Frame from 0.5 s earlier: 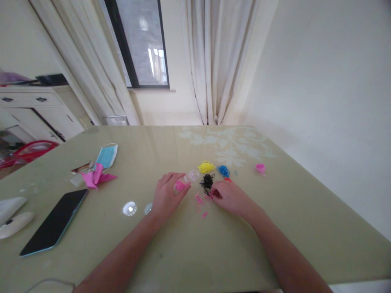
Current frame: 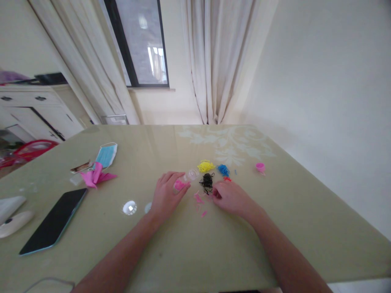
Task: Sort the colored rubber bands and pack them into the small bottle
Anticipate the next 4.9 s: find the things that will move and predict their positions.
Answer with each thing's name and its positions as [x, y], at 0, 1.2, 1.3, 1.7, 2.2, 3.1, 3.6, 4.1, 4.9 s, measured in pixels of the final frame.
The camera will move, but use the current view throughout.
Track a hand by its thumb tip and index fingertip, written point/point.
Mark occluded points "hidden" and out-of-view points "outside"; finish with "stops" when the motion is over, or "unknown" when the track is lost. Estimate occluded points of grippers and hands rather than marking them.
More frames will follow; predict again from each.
bunch of pink rubber bands: [211, 195] [203, 194] [202, 193] [204, 180] [199, 182] hidden hidden hidden hidden
bunch of pink rubber bands: [198, 199] [198, 199] [198, 199] [198, 199] [198, 199] [199, 199] [201, 181] [200, 184] hidden
right hand: [215, 196]/[215, 199] [201, 195]/[204, 198] [201, 194]/[204, 197] [205, 180]/[205, 182] [205, 183]/[199, 183] [197, 200]/[199, 202] [204, 183]/[201, 182] [204, 183]/[201, 184] [207, 214]/[206, 214]

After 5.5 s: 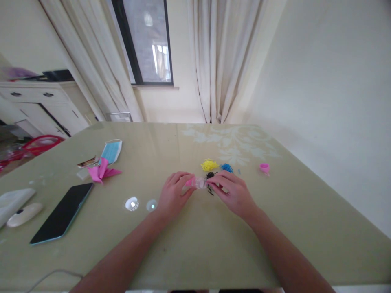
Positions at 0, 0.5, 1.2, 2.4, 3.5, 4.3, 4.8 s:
small clear plastic bottle: [196, 182] [198, 183] [218, 173] [233, 171] [218, 181] stops
left hand: [194, 185]/[195, 177] [194, 187]/[196, 177] [197, 186]/[200, 176] [205, 181]/[208, 180] [204, 177]/[210, 177] [203, 178]/[212, 176] [201, 177]/[211, 173]
right hand: [212, 183]/[207, 184] [213, 184]/[204, 183] [218, 172]/[220, 166] [238, 162]/[238, 161] [206, 186]/[210, 177] stops

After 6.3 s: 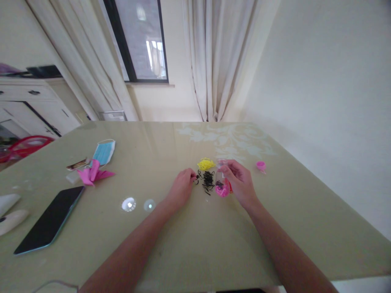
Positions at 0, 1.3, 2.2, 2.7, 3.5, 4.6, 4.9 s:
small clear plastic bottle: [223, 180] [213, 181] [213, 182] [213, 180] [226, 176] [221, 180] [214, 179]
bunch of black rubber bands: [198, 177] [205, 177] [205, 178] [206, 180] [208, 181] [196, 170] [199, 171]
left hand: [193, 177]/[195, 180] [200, 181]/[205, 177] [201, 179]/[205, 178] [194, 173]/[203, 167] [209, 192]/[212, 180] [195, 170]/[197, 170] [195, 173]/[199, 170]
right hand: [221, 165]/[218, 165] [200, 187]/[202, 177] [201, 186]/[201, 176] [202, 184]/[204, 175] [225, 166]/[224, 162] [213, 172]/[215, 167] [202, 183]/[205, 174]

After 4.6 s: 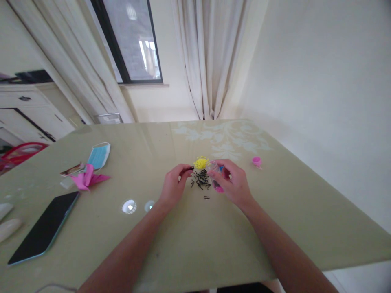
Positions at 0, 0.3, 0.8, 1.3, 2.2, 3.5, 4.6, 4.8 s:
small clear plastic bottle: [217, 177] [210, 178] [209, 179] [209, 180] [220, 168] [219, 170] [217, 172] [216, 173]
bunch of black rubber bands: [192, 169] [195, 170] [200, 176] [202, 177] [205, 180] [204, 182] [200, 179] [197, 176]
left hand: [191, 170]/[193, 170] [190, 172]/[195, 169] [194, 180]/[202, 174] [194, 177]/[202, 173] [208, 189]/[208, 182] [199, 183]/[200, 184] [197, 179]/[199, 181] [195, 175]/[198, 177]
right hand: [209, 170]/[211, 165] [198, 182]/[201, 173] [198, 185]/[200, 173] [198, 185]/[200, 174] [222, 160]/[220, 156] [222, 159]/[220, 155] [218, 161]/[217, 158] [217, 162]/[215, 159]

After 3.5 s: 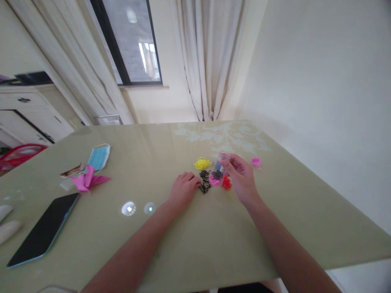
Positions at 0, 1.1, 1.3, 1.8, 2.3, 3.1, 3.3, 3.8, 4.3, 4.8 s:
small clear plastic bottle: [219, 170] [217, 172] [216, 174] [212, 185] [211, 187] [211, 189] [211, 189] [217, 177] [219, 174] [217, 177]
bunch of black rubber bands: [203, 182] [200, 179] [197, 177] [195, 171] [201, 174] [202, 177] [202, 178] [199, 185] [198, 188] [202, 185]
left hand: [199, 184]/[200, 185] [197, 180]/[199, 181] [195, 176]/[198, 178] [195, 171]/[195, 169] [195, 174]/[203, 171] [194, 177]/[202, 176] [193, 178]/[203, 177] [196, 176]/[198, 176] [202, 195]/[203, 188] [199, 183]/[202, 186]
right hand: [221, 160]/[220, 156] [218, 162]/[216, 158] [217, 163]/[215, 160] [202, 177]/[202, 173] [199, 184]/[199, 178] [198, 184]/[198, 178] [198, 184]/[198, 178] [214, 167]/[213, 162] [219, 162]/[218, 159] [215, 164]/[213, 162]

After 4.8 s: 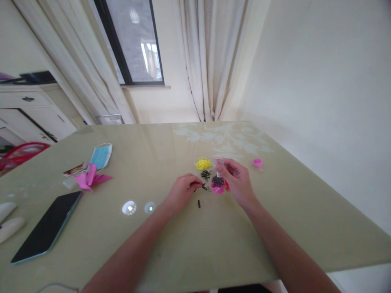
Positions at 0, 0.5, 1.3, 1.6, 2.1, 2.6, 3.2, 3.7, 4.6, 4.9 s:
small clear plastic bottle: [219, 177] [212, 191] [212, 191] [212, 190] [210, 189] [210, 189] [223, 168] [224, 167] [218, 184] [213, 194]
bunch of black rubber bands: [203, 186] [198, 172] [200, 175] [201, 174] [203, 176] [204, 177] [206, 175] [203, 179] [197, 175] [200, 173]
left hand: [200, 183]/[203, 186] [196, 172]/[197, 172] [197, 176]/[200, 174] [197, 174]/[198, 173] [200, 175]/[201, 174] [198, 177]/[206, 174] [200, 182]/[201, 175] [203, 187]/[206, 177] [193, 174]/[198, 175] [195, 173]/[200, 172]
right hand: [216, 165]/[214, 162] [201, 180]/[202, 176] [199, 183]/[201, 178] [197, 185]/[200, 179] [198, 186]/[199, 178] [199, 185]/[200, 179] [225, 161]/[225, 155] [227, 159]/[226, 154] [212, 168]/[210, 168] [200, 180]/[200, 183]

